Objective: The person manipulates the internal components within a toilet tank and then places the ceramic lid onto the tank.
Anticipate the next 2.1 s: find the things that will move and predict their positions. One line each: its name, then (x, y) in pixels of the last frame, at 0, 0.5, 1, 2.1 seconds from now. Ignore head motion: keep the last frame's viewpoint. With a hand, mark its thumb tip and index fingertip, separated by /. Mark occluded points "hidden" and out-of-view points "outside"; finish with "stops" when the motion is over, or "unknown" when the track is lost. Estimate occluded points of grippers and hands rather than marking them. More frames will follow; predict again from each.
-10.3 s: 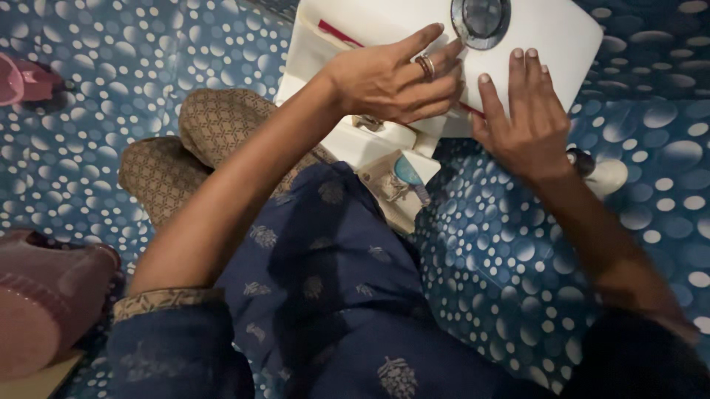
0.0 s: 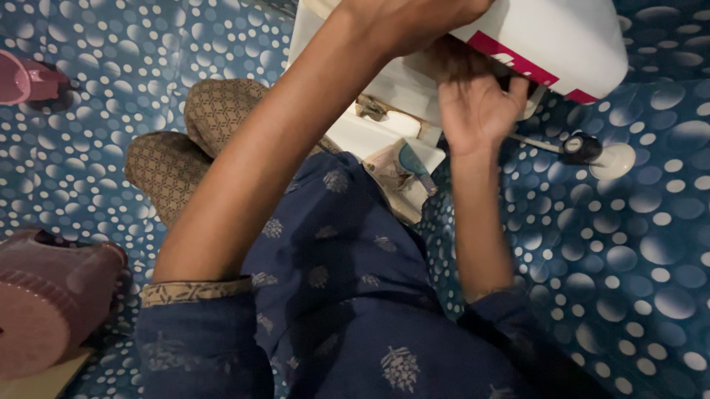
white toilet tank lid with flush button: hidden hidden (503, 21) (488, 32)
right hand: (529, 64)/(479, 27) (520, 98)/(492, 80) (559, 125)/(543, 115) (578, 125)/(569, 100)

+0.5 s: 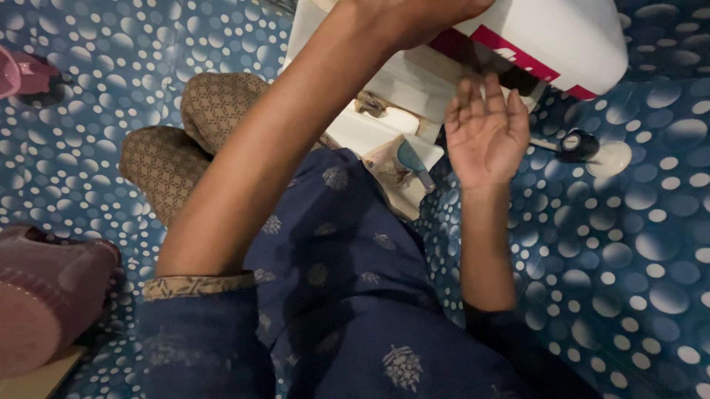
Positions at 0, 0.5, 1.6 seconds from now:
white toilet tank lid with flush button: hidden (504, 19) (489, 30)
right hand: (519, 96)/(491, 79) (557, 123)/(541, 114) (576, 124)/(567, 99)

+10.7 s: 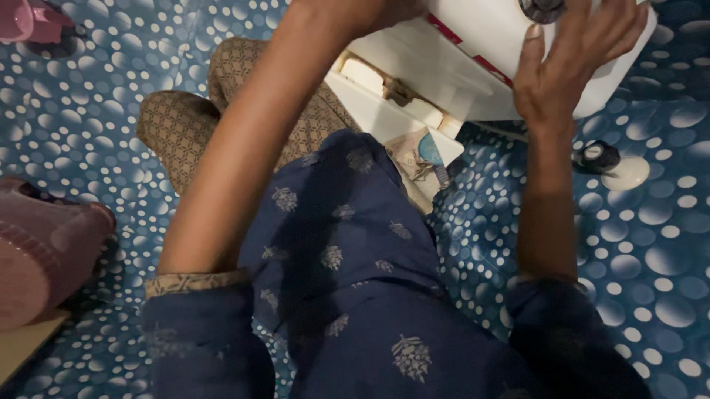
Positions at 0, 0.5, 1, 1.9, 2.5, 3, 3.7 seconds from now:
white toilet tank lid with flush button: (532, 20) (533, 24) (532, 23) (521, 35) stops
right hand: (535, 37)/outside (568, 43)/outside (542, 47)/(560, 10) (572, 115)/(590, 99) (510, 124)/(570, 109) (494, 122)/(575, 104) (424, 132)/(428, 117)

